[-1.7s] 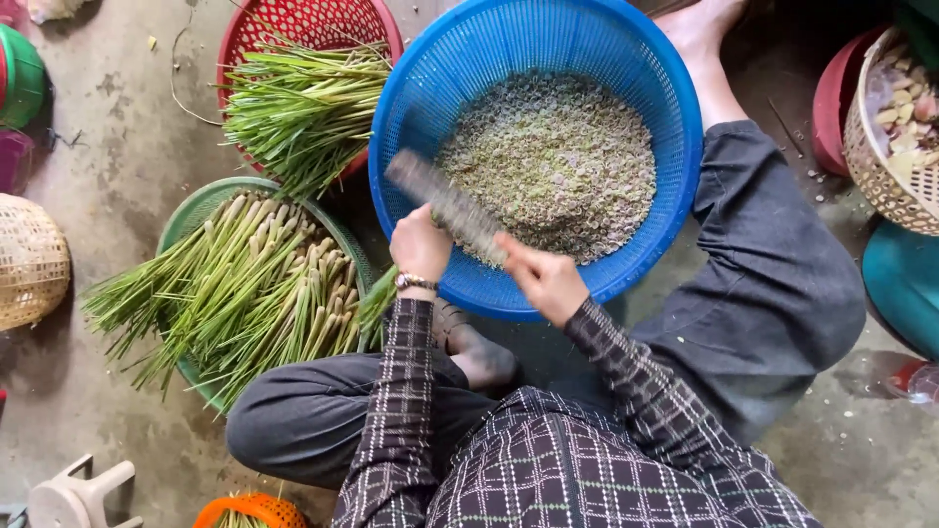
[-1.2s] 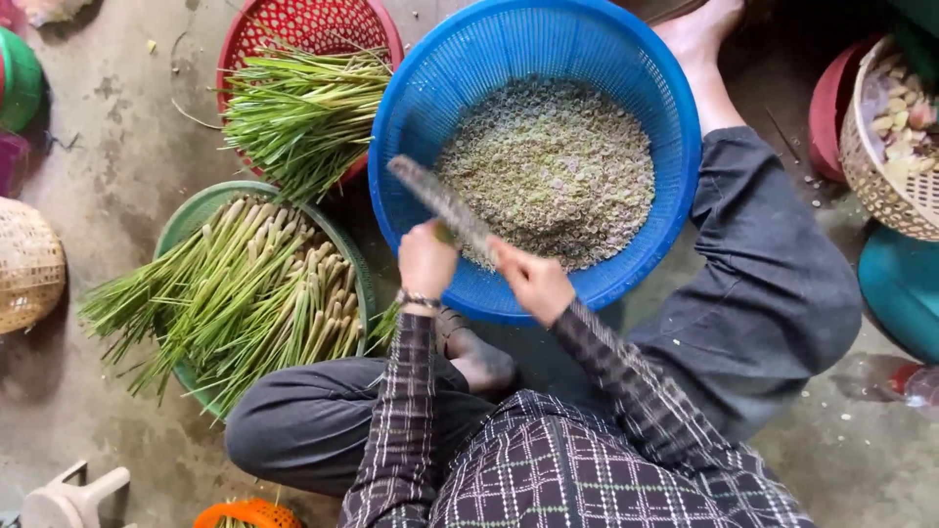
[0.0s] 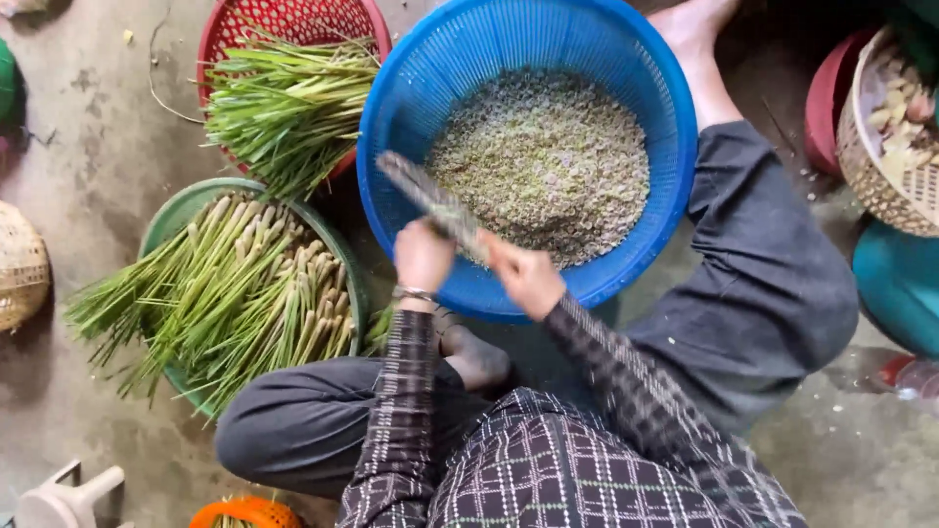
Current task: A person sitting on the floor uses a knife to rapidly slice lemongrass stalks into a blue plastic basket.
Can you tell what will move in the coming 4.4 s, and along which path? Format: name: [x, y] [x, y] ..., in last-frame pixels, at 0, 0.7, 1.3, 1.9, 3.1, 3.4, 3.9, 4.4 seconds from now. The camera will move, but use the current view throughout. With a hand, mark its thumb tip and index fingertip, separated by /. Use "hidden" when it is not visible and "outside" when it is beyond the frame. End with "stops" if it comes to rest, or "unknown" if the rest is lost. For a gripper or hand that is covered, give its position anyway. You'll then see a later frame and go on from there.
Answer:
slicing knife with orange handle: [448, 214] [448, 213] [441, 235] [457, 194] [515, 163] [508, 190] [511, 196] [505, 185]
bunch of short lemongrass stalks: [389, 312] [393, 310] [383, 311] [406, 307] [347, 211] [223, 80] [291, 118] hidden
left hand: [445, 240]/[442, 237] [433, 237]/[446, 230] [421, 236]/[418, 231] [447, 244]/[460, 237] [428, 166]/[410, 130] [299, 26]/[292, 23] [309, 93]/[257, 60] [291, 238]/[291, 231]
right hand: [489, 256]/[482, 239] [506, 260]/[493, 245] [489, 277]/[480, 251] [504, 240]/[489, 222] [547, 217]/[544, 201] [547, 238]/[550, 212] [556, 245]/[564, 208] [859, 244]/[875, 220]

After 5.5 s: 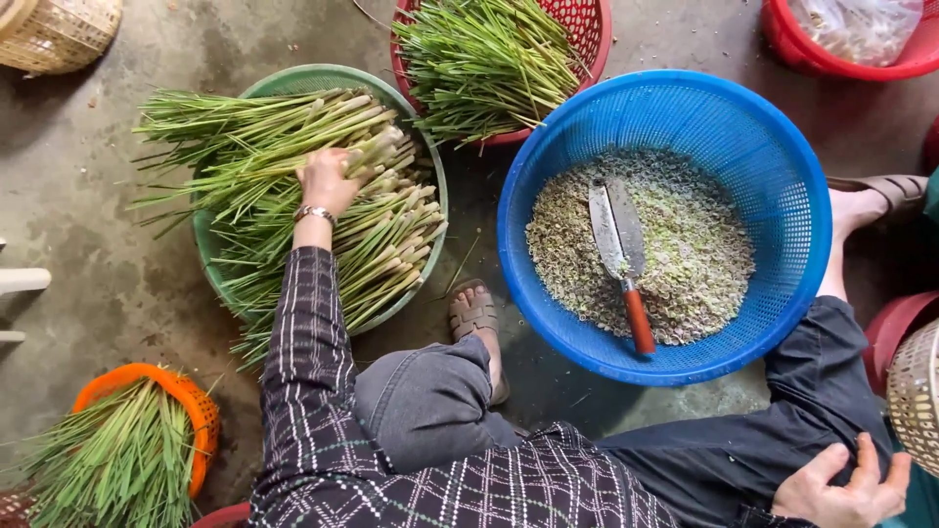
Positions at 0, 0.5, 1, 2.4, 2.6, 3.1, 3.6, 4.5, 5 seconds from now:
bunch of long lemongrass stalks: [315, 176] [210, 171] [454, 151] [566, 231] [576, 265] [619, 298] [591, 277] [573, 255] [561, 233]
left hand: [377, 175]/[358, 163] [236, 172]/[223, 165] [490, 161]/[515, 134] [659, 292]/[656, 285] [690, 291]/[705, 251] [685, 298]/[715, 280] [700, 287]/[713, 280] [662, 308]/[677, 281] [651, 265]/[665, 242]
right hand: [841, 450]/[861, 440] [834, 443]/[855, 433] [903, 442]/[921, 388] [669, 284]/[688, 232] [671, 276]/[721, 239] [696, 265]/[705, 274] [706, 259]/[723, 259] [662, 271]/[702, 247] [851, 284]/[818, 243]

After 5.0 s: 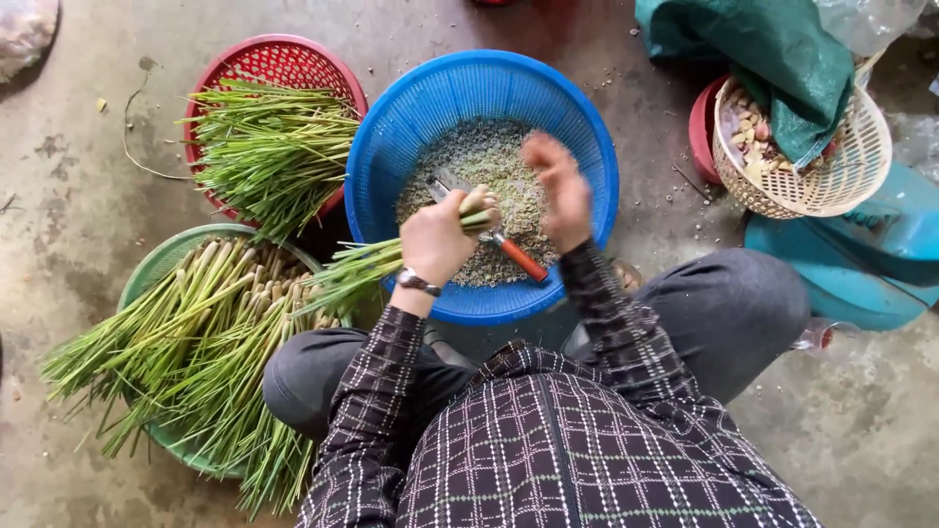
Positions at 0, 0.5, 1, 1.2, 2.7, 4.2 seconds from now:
slicing knife with orange handle: [496, 235] [473, 216] [476, 217] [478, 220] [438, 236] [434, 237]
bunch of long lemongrass stalks: [390, 257] [314, 254] [383, 296] [381, 295] [382, 306] [413, 274]
left hand: [471, 229]/[465, 208] [392, 233]/[402, 214] [459, 245]/[446, 252] [460, 241]/[445, 247] [418, 257]/[424, 252] [429, 264]/[433, 260]
right hand: [552, 161]/[527, 146] [477, 218]/[493, 198] [495, 255]/[497, 218] [496, 251]/[493, 225] [467, 265]/[458, 260] [468, 260]/[458, 258]

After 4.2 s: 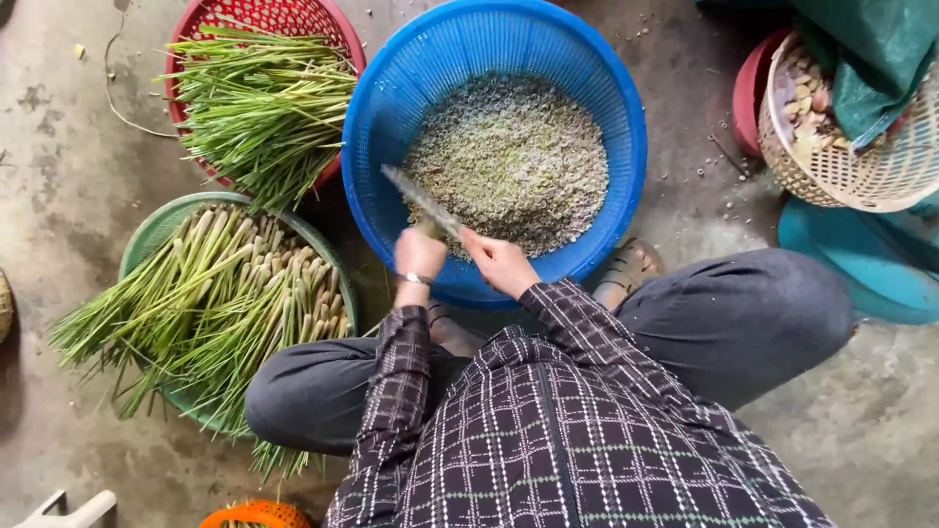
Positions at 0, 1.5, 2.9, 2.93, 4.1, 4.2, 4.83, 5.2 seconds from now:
bunch of long lemongrass stalks: [417, 249] [394, 226] [326, 266] [335, 272] [353, 286] [381, 289] [387, 294] [394, 297]
left hand: [433, 239]/[438, 234] [421, 231]/[416, 227] [397, 227]/[403, 221] [405, 234]/[412, 226] [401, 232]/[410, 225] [439, 250]/[446, 245] [438, 246]/[441, 239] [445, 253]/[450, 248]
right hand: [475, 240]/[464, 235] [469, 249]/[462, 255] [484, 264]/[475, 244] [485, 258]/[475, 242] [478, 264]/[469, 257] [482, 241]/[478, 249] [481, 247]/[476, 245] [481, 239]/[475, 241]

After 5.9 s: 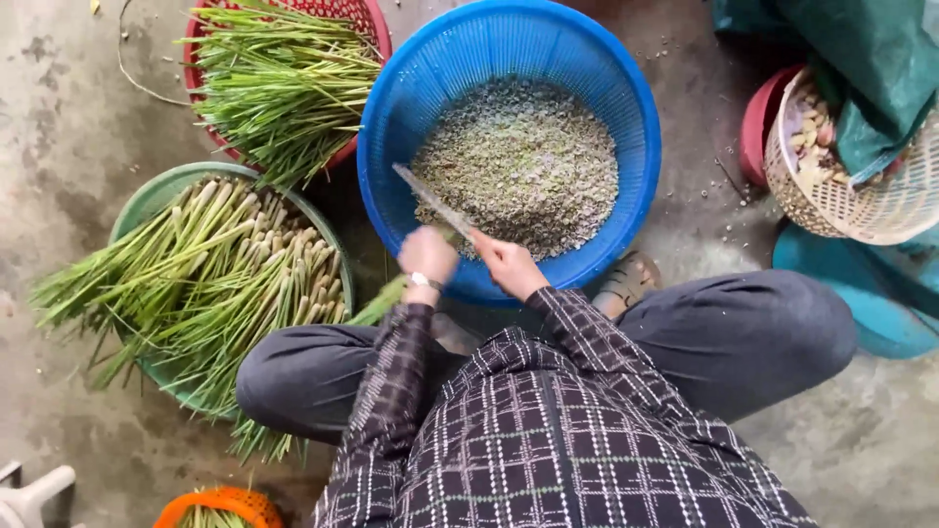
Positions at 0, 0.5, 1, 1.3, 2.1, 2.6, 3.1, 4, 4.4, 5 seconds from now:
slicing knife with orange handle: [448, 213] [455, 202] [470, 210] [467, 211] [459, 206] [457, 207] [438, 230] [436, 208] [465, 199] [456, 199]
bunch of long lemongrass stalks: [392, 292] [391, 287] [374, 268] [371, 268] [377, 264] [406, 287] [372, 297] [404, 284] [425, 243] [422, 236]
left hand: [437, 246]/[441, 242] [458, 251]/[463, 240] [440, 223]/[435, 227] [437, 230]/[439, 230] [444, 235]/[448, 232] [454, 242]/[454, 242] [411, 222]/[413, 221] [442, 251]/[440, 248] [443, 232]/[445, 232] [457, 233]/[445, 233]
right hand: [476, 241]/[472, 255] [483, 238]/[479, 250] [498, 237]/[497, 253] [497, 241]/[492, 249] [489, 239]/[482, 239] [488, 243]/[481, 235] [474, 262]/[468, 251] [468, 241]/[462, 236] [492, 233]/[487, 232] [488, 239]/[482, 226]

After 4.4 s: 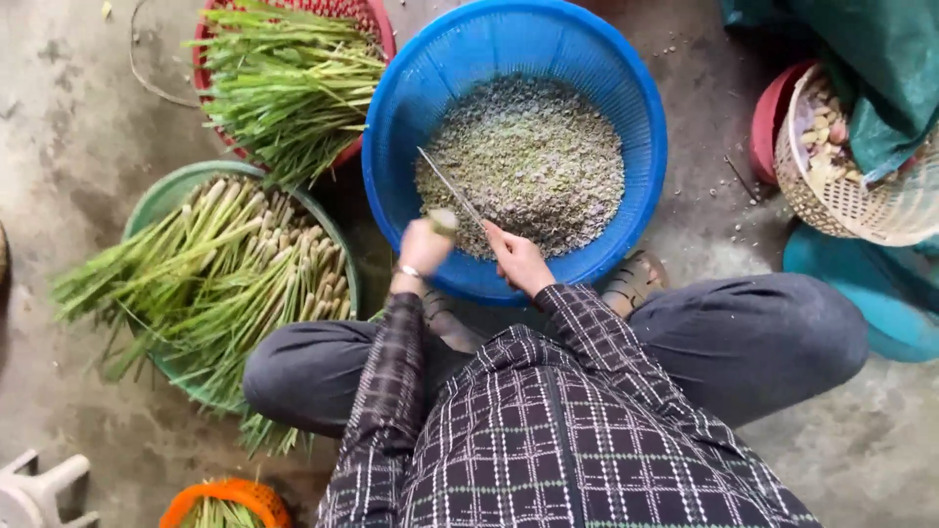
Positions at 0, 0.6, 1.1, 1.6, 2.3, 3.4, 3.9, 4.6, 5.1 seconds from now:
slicing knife with orange handle: [464, 201] [454, 202] [440, 215] [468, 195] [441, 163] [466, 207] [443, 223] [465, 212] [441, 229]
bunch of long lemongrass stalks: [425, 246] [422, 239] [424, 233] [459, 263] [435, 282] [412, 289] [392, 280] [404, 241] [364, 279]
left hand: [443, 235]/[444, 235] [456, 235]/[444, 236] [431, 240]/[440, 246] [491, 262]/[481, 253] [480, 283]/[483, 271] [463, 238]/[464, 234] [430, 236]/[435, 232] [426, 216]/[426, 216] [414, 229]/[415, 230]
right hand: [491, 234]/[487, 233] [486, 240]/[480, 228] [473, 248]/[468, 239] [493, 224]/[489, 227] [463, 245]/[468, 195] [497, 243]/[489, 233] [478, 257]/[471, 244] [496, 251]/[492, 239] [479, 266]/[474, 248]

